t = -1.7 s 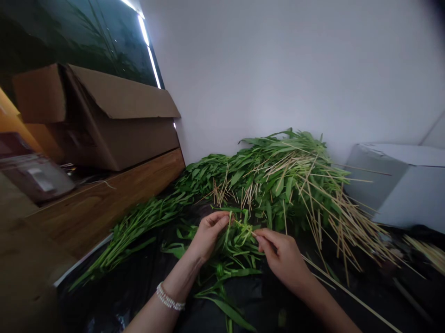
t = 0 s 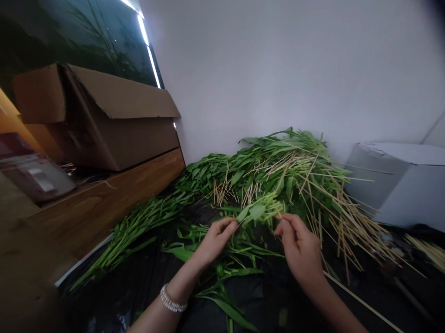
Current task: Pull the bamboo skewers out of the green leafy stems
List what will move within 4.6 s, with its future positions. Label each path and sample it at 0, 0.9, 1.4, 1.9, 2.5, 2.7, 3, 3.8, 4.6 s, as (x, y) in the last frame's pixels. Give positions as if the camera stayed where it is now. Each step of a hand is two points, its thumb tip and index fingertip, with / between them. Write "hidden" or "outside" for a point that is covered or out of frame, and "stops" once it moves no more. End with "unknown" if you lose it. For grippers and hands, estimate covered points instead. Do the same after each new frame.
bamboo skewer threaded with greens: (273, 214) (276, 214) (249, 233) (250, 233) (250, 233) (249, 234) (249, 236) (241, 223) (265, 190)
leafy green stem: hidden (213, 221) (227, 230) (228, 231) (227, 232) (227, 233) (227, 234) hidden hidden
left hand: (239, 224)/(242, 230) (216, 208)/(218, 206) (232, 218)/(231, 215) (235, 221)/(234, 218) (234, 220)/(233, 218) (234, 222)/(232, 222) (236, 225)/(233, 226) (231, 217)/(234, 213) (229, 220)/(228, 205)
right hand: (283, 224)/(276, 220) (285, 226)/(278, 227) (259, 240)/(251, 241) (258, 239)/(251, 242) (258, 241)/(250, 241) (259, 241)/(249, 241) (260, 245)/(249, 241) (261, 237)/(254, 235) (278, 218)/(271, 218)

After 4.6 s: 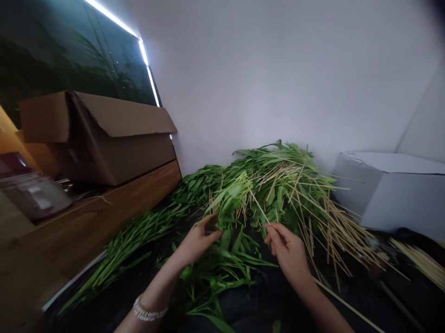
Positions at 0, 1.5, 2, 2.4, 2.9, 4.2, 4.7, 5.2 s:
bamboo skewer threaded with greens: (256, 201) (258, 203) (261, 202) (245, 211) (248, 211) (218, 189) hidden hidden
long bamboo skewer: (336, 296) (336, 296) (336, 296) (336, 296) (336, 296) (336, 296) (341, 299) (323, 268)
left hand: (223, 232)/(222, 217) (258, 233)/(247, 216) (275, 281)/(274, 266) (279, 280)/(274, 262) (264, 259)/(259, 260) (216, 194)/(215, 188) (242, 226)/(244, 221) (256, 247)/(257, 244)
right hand: (269, 228)/(263, 228) (267, 230)/(260, 228) (264, 231)/(258, 231) (256, 238)/(250, 238) (256, 237)/(248, 233) (285, 232)/(279, 233) (307, 264)/(300, 261) (287, 241)/(282, 243)

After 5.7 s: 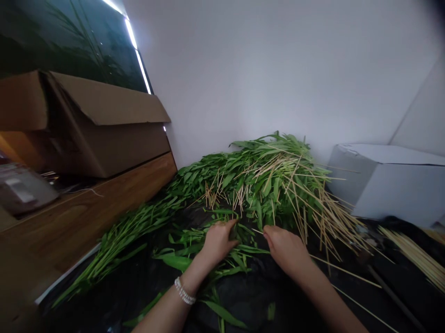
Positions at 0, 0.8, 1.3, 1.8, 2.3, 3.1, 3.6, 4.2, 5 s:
long bamboo skewer: (314, 258) (312, 257) (315, 257) (316, 257) (313, 256) (292, 256) (292, 255) (291, 256) (293, 259)
leafy green stem: hidden hidden hidden (252, 284) (237, 236) (233, 232) (234, 233) (235, 234) (241, 238)
left hand: (237, 237)/(238, 223) (223, 229)/(228, 225) (250, 248)/(243, 244) (255, 303)/(259, 287) (247, 229)/(249, 227) (238, 221)/(241, 218) (238, 221)/(239, 219) (239, 223)/(238, 220) (246, 232)/(245, 227)
right hand: (268, 234)/(267, 238) (268, 233)/(267, 239) (269, 232)/(268, 238) (268, 232)/(268, 238) (272, 225)/(267, 225) (258, 233)/(249, 228) (258, 233)/(250, 227) (257, 235)/(248, 229) (256, 236)/(249, 235)

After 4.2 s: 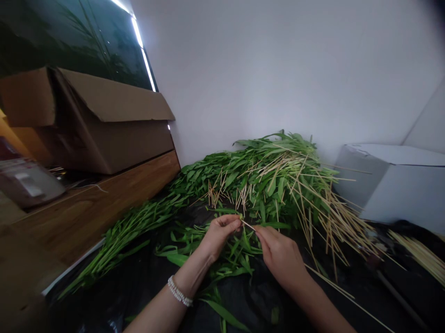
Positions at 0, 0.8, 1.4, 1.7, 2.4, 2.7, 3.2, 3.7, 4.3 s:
long bamboo skewer: (298, 259) (299, 262) (310, 251) stops
leafy green stem: (238, 233) (245, 238) (262, 221) stops
small heap of loose leafy greens: (218, 263) (218, 263) (218, 263) (218, 263) (215, 258) (213, 255) (218, 262) (226, 259) (228, 254)
left hand: (242, 222)/(242, 219) (249, 232)/(248, 227) (210, 214)/(210, 215) (218, 218)/(216, 219) (198, 232)/(209, 227) (205, 217)/(215, 215) (227, 230)/(234, 228) (209, 277)/(216, 232) (197, 255)/(209, 233)
right hand: (261, 235)/(251, 229) (259, 236)/(252, 235) (277, 224)/(271, 216) (276, 224)/(270, 217) (274, 225)/(267, 218) (277, 223)/(270, 217) (280, 222)/(273, 216) (278, 222)/(271, 217) (276, 223)/(270, 219)

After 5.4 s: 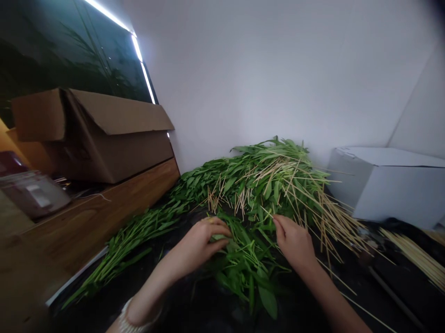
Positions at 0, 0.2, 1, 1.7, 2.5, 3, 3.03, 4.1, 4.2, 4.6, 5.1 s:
long bamboo skewer: (309, 251) (310, 250) (304, 252) (288, 251) (289, 254) (286, 255) (286, 255) (311, 248) (313, 247) (311, 248) (299, 248)
leafy green stem: (264, 222) (265, 220) (262, 224) (246, 233) (246, 235) (246, 236) (247, 236) hidden hidden hidden hidden
leafy green stem: hidden hidden (246, 250) (231, 229) (234, 232) (237, 234) (237, 234) (268, 213) (269, 212) (268, 214) hidden
leafy green stem: hidden hidden hidden hidden hidden hidden hidden hidden hidden (237, 244) (231, 228)
left hand: (230, 246)/(239, 243) (261, 257)/(265, 257) (248, 250)/(250, 247) (233, 216)/(234, 215) (238, 220)/(238, 218) (240, 222)/(242, 224) (241, 222)/(243, 224) (236, 231)/(243, 231) (237, 230)/(244, 229) (235, 246)/(243, 243) (231, 216)/(231, 213)
right hand: (277, 222)/(272, 218) (278, 222)/(273, 219) (274, 224)/(268, 220) (260, 235)/(251, 229) (258, 237)/(250, 230) (259, 238)/(250, 232) (259, 238)/(250, 232) (285, 218)/(280, 211) (285, 218)/(280, 211) (282, 220)/(277, 212) (273, 225)/(265, 218)

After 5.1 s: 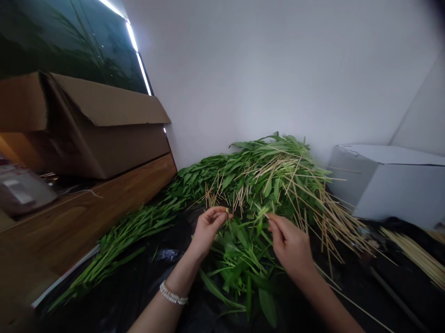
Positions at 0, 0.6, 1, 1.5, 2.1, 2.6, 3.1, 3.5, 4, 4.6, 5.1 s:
long bamboo skewer: (300, 249) (287, 255) (286, 254) (285, 255) (284, 255) (289, 257) (310, 246) (305, 245) (287, 255) stops
leafy green stem: (229, 228) (231, 231) (231, 231) (234, 233) (234, 233) (242, 230) (265, 208) (259, 211) hidden hidden hidden
leafy green stem: hidden hidden hidden hidden hidden hidden (259, 276) (233, 232) (231, 232) (233, 233) (234, 236)
left hand: (229, 214)/(229, 211) (234, 221)/(233, 218) (235, 222)/(233, 218) (238, 225)/(235, 221) (238, 226)/(236, 224) (241, 226)/(240, 222) (260, 281)/(263, 272) (235, 224)/(234, 220) (234, 219)/(236, 216) (236, 222)/(237, 220) (238, 227)/(238, 226)
right hand: (273, 225)/(265, 216) (257, 238)/(246, 230) (257, 238)/(247, 229) (257, 239)/(246, 231) (257, 239)/(247, 231) (263, 233)/(254, 225) (287, 217)/(280, 210) (281, 220)/(273, 213) (256, 238)/(246, 230) stops

